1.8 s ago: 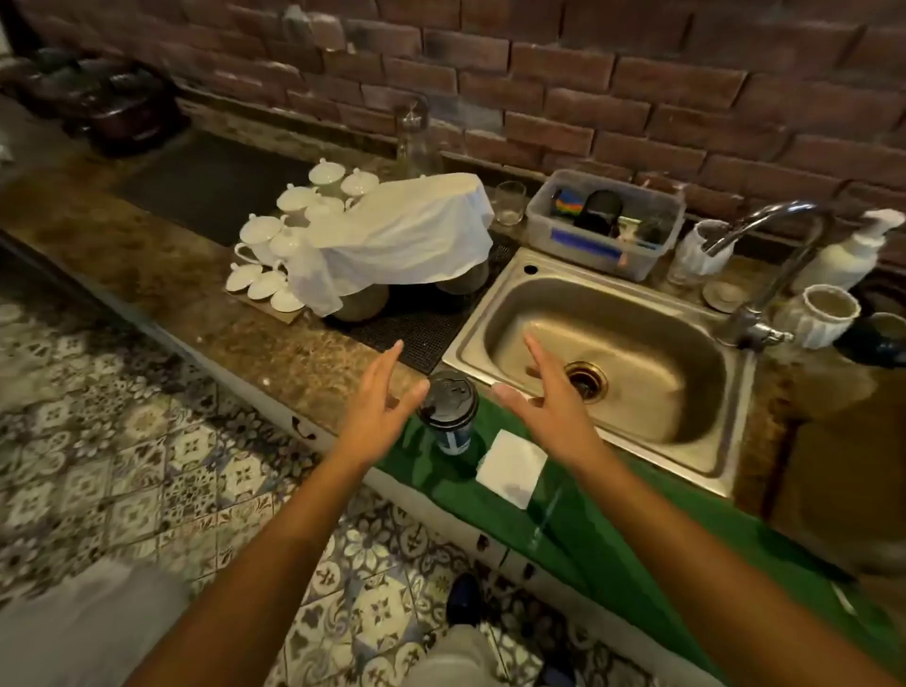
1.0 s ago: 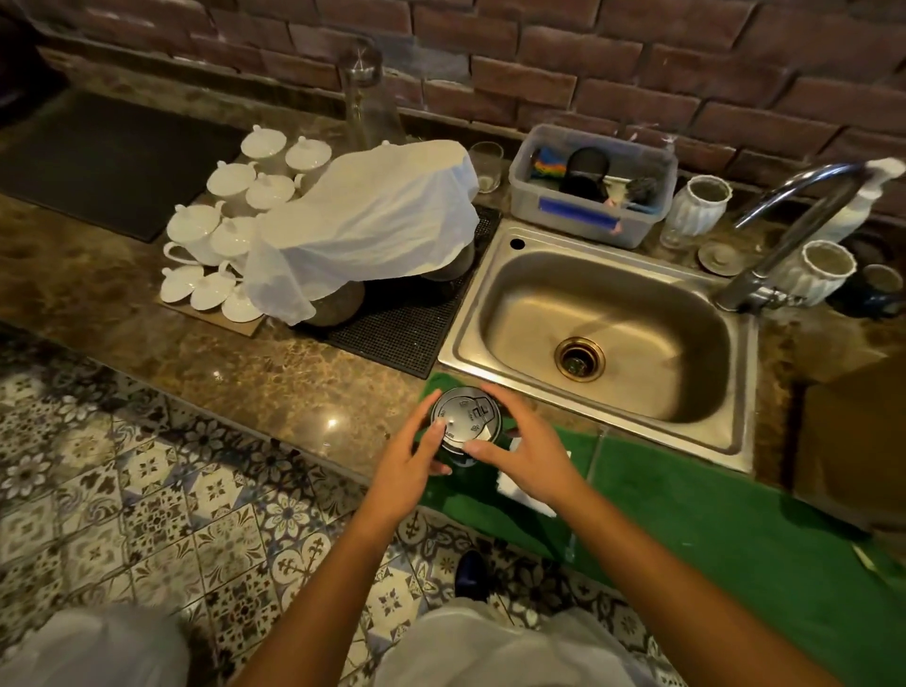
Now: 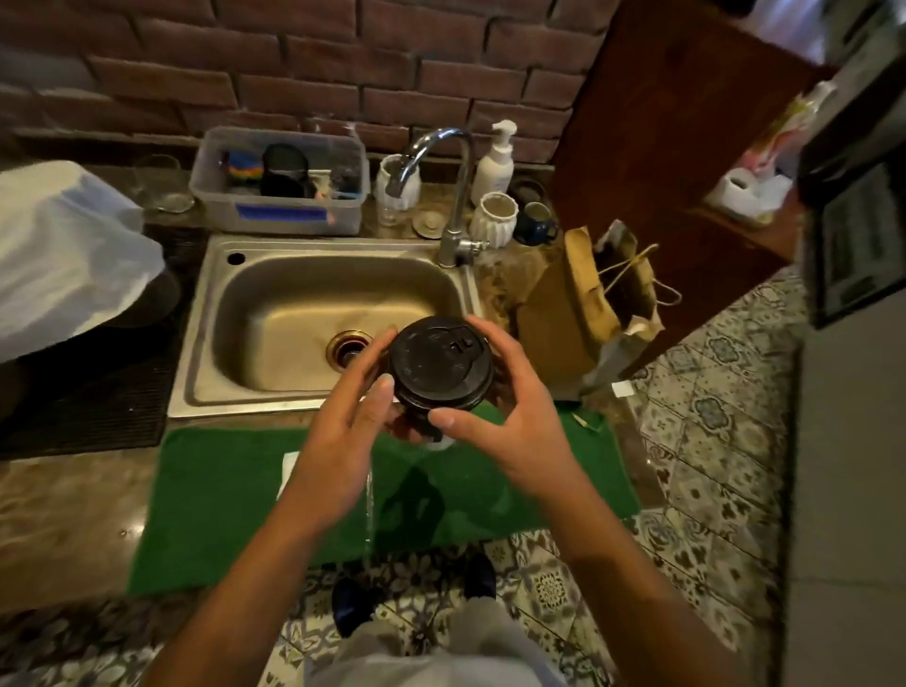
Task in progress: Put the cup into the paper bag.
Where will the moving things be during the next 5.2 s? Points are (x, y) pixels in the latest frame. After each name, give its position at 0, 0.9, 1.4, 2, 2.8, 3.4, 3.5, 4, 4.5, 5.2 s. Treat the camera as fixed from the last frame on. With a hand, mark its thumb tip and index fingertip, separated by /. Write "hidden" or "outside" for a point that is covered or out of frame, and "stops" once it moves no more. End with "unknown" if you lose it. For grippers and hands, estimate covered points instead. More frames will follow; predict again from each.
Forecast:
blue paper cup with black lid: (440, 373) (840, 335) (878, 272) (741, 296) (569, 335) (559, 357) (559, 345) (565, 340) (621, 366) (621, 366)
brown paper bag: (587, 314) (583, 331) (587, 326) (579, 361) (533, 366) (534, 371) (532, 371) (534, 368) (544, 357) (567, 358)
left hand: (390, 373)/(397, 329) (602, 295)/(597, 230) (592, 283)/(573, 235) (592, 313)/(575, 270) (516, 337)/(494, 289) (514, 345)/(501, 291) (513, 343)/(499, 291) (515, 343)/(499, 290) (517, 337)/(497, 290) (559, 333)/(533, 295)
right hand: (427, 412)/(463, 320) (847, 349)/(826, 289) (880, 284)/(865, 243) (686, 315)/(702, 264) (551, 357)/(557, 317) (552, 369)/(548, 327) (548, 365)/(546, 312) (537, 372)/(531, 310) (599, 335)/(609, 337) (624, 317)/(645, 283)

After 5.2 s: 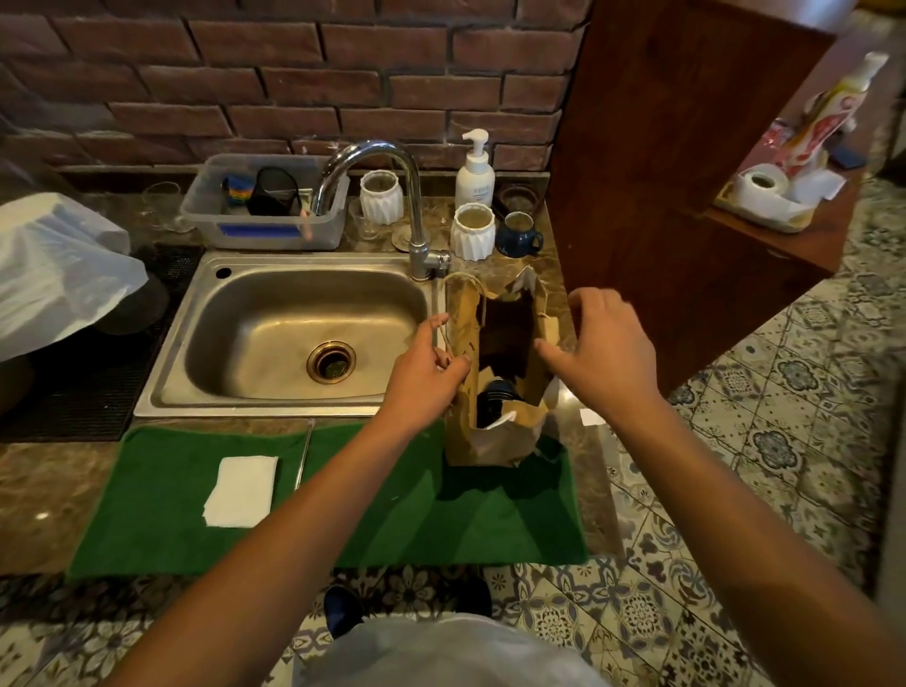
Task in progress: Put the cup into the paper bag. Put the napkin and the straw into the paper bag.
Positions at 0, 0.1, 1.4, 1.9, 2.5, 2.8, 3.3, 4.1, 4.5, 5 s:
blue paper cup with black lid: (495, 399) (495, 399) (495, 350) hidden hidden hidden hidden hidden hidden (508, 339)
white napkin: (241, 492) (241, 492) (241, 492) (241, 492) (241, 492) (241, 492) (236, 492) (196, 423) (335, 374) (584, 296)
wrapped dark straw: (303, 456) (303, 456) (303, 456) (303, 456) (303, 456) (303, 456) (282, 459) (271, 361) (407, 292) (652, 221)
left hand: (466, 354)/(445, 312) (466, 355)/(445, 313) (469, 352)/(446, 312) (365, 365)/(345, 340) (222, 487)/(186, 441) (232, 476)/(222, 424) (235, 473)/(237, 466) (221, 397)/(225, 395) (338, 351)/(343, 348) (528, 351)/(461, 273)
right hand: (534, 339)/(566, 300) (517, 337)/(521, 319) (509, 336)/(505, 324) (403, 339)/(398, 295) (276, 471)/(296, 429) (274, 486)/(309, 467) (289, 494)/(299, 503) (263, 399)/(265, 382) (392, 352)/(378, 332) (609, 275)/(601, 266)

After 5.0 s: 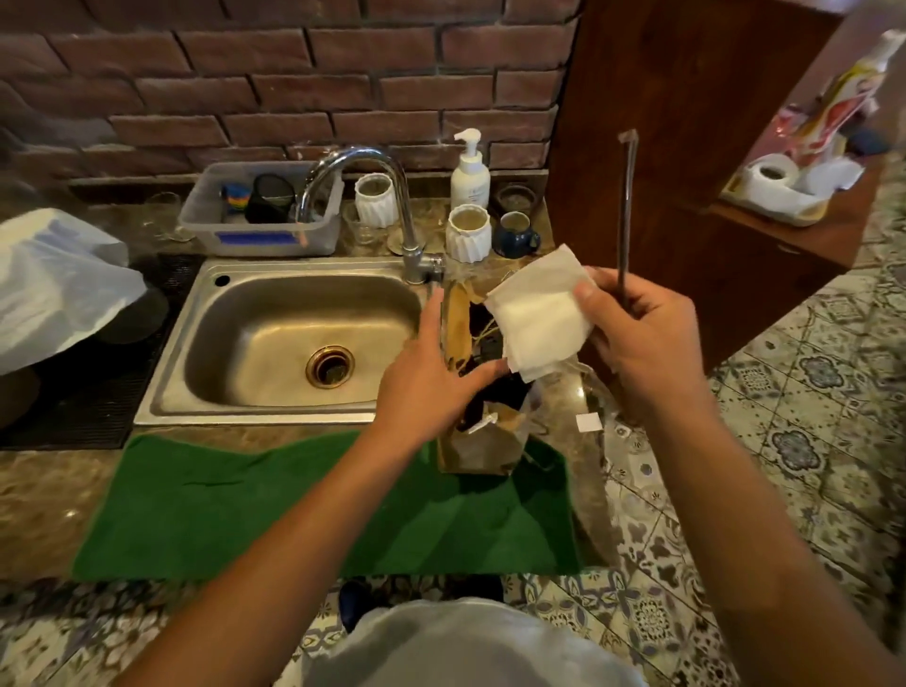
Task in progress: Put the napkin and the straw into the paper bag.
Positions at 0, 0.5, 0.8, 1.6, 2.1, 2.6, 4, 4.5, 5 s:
white napkin: (539, 312) (532, 339) (498, 338) (453, 352) stops
wrapped dark straw: (624, 227) (568, 299) (534, 314) (542, 287) (547, 278) (499, 320) hidden hidden hidden
left hand: (505, 361)/(437, 281) (446, 355)/(425, 308) (447, 360)/(424, 315) (446, 367)/(418, 316) (441, 368)/(413, 315) (441, 366)/(414, 313) (441, 375)/(420, 314) (443, 364)/(424, 302) (446, 342)/(459, 291)
right hand: (582, 283)/(573, 274) (557, 327)/(556, 308) (528, 321)/(525, 302) (537, 277)/(532, 306) (516, 283)/(491, 318) (471, 328)/(473, 328) (547, 340)/(561, 340) (528, 325)/(548, 282) (562, 357)/(547, 313)

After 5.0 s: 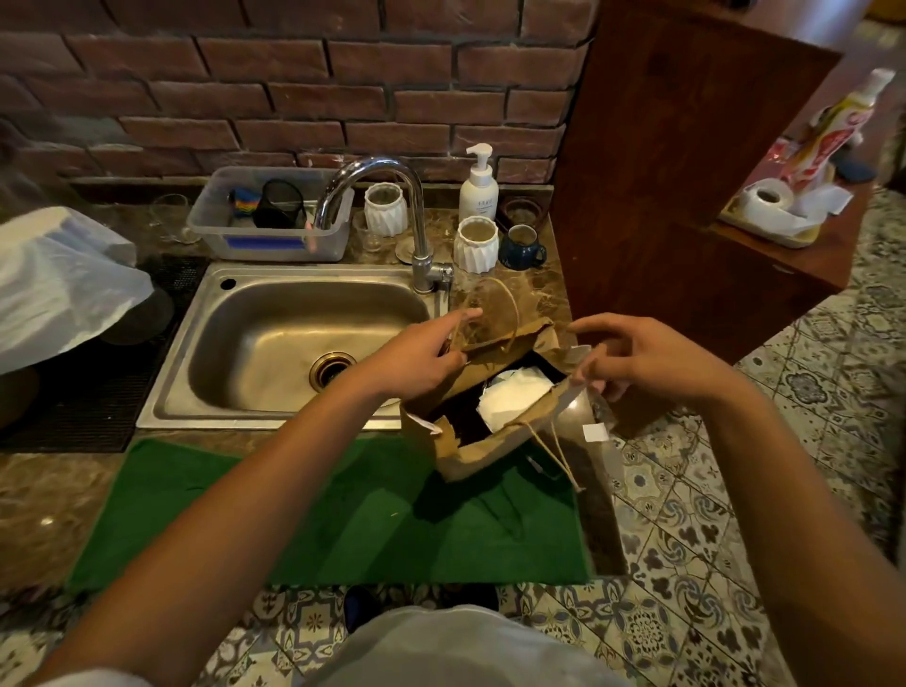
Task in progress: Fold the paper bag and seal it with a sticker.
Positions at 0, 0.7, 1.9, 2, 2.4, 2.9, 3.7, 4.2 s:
brown paper bag: (495, 399) (513, 406) (512, 402) (511, 402) (511, 402) (511, 406) (510, 411) (508, 415)
left hand: (466, 350)/(479, 301) (500, 390)/(498, 333) (448, 369)/(464, 352) (448, 374)/(463, 352) (476, 333)/(479, 334) (502, 368)/(491, 370) (500, 365)/(486, 370) (481, 374)/(468, 375)
right hand: (582, 367)/(566, 325) (548, 392)/(559, 369) (560, 368)/(554, 354) (559, 371)/(554, 355) (559, 371)/(552, 354) (556, 377)/(547, 359) (497, 361)/(500, 363) (525, 365)/(527, 366)

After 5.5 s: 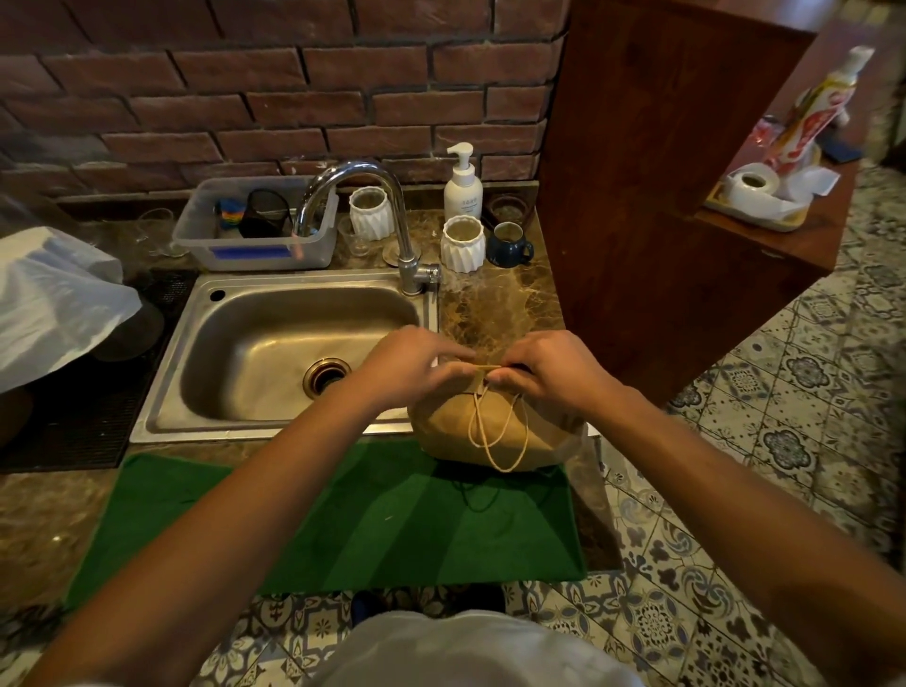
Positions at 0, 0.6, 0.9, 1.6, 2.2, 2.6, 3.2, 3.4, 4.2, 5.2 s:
brown paper bag: (494, 418) (502, 412) (500, 410) (499, 404) (496, 404) (496, 404) (492, 402) (500, 394) (507, 377) (503, 373)
small white sticker: (592, 428) (592, 428) (592, 428) (592, 428) (590, 425) (591, 423) (613, 343) (568, 322) (499, 368) (496, 362)
left hand: (474, 367)/(477, 352) (501, 364)/(491, 374) (494, 361)/(491, 364) (485, 365)/(479, 372) (475, 366)/(467, 376) (476, 368)/(470, 379) (470, 360)/(464, 377) (469, 362)/(465, 368) (476, 379)/(479, 384) (484, 361)/(485, 374)
right hand: (489, 373)/(494, 373) (540, 366)/(543, 367) (555, 364)/(555, 365) (614, 347)/(608, 350) (591, 425)/(597, 435) (598, 422)/(597, 431) (611, 353)/(609, 352) (555, 335)/(553, 335) (493, 364)/(497, 377) (486, 360)/(497, 380)

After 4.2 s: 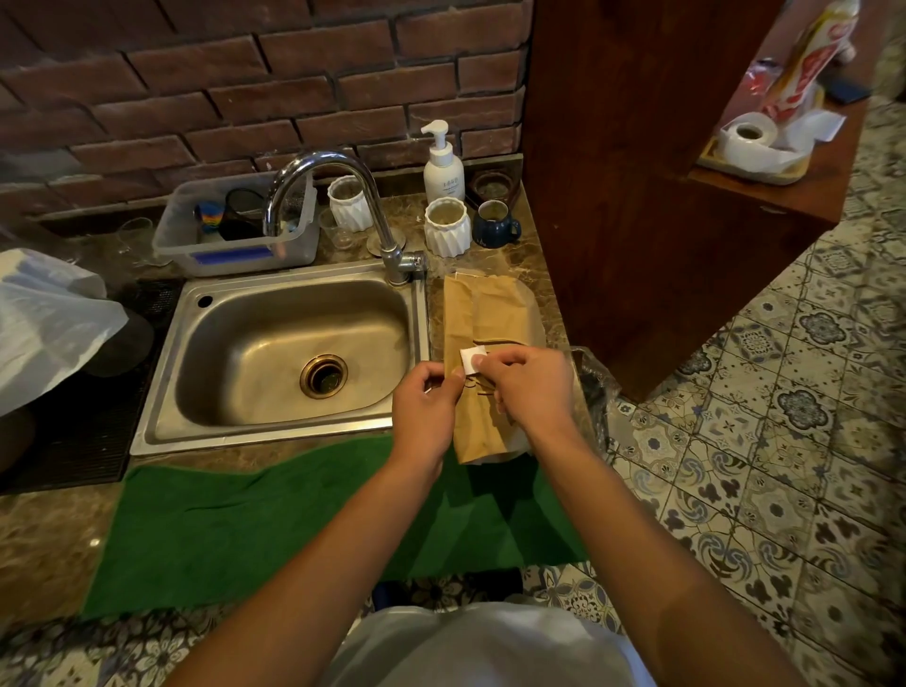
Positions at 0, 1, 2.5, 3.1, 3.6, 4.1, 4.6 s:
brown paper bag: (490, 365) (486, 361) (506, 409) (500, 416) (503, 417) (498, 413) (488, 412)
small white sticker: (473, 360) (468, 354) (488, 386) stops
left hand: (458, 370)/(461, 375) (465, 351)/(467, 364) (491, 374)/(480, 376) (491, 383)/(473, 378) (493, 377)/(475, 374) (487, 377)/(472, 370) (491, 394)/(463, 378)
right hand: (476, 353)/(481, 366) (468, 349)/(482, 369) (493, 379)/(513, 364) (485, 383)/(499, 381) (489, 369)/(502, 376) (490, 381)/(500, 375) (497, 383)/(502, 377)

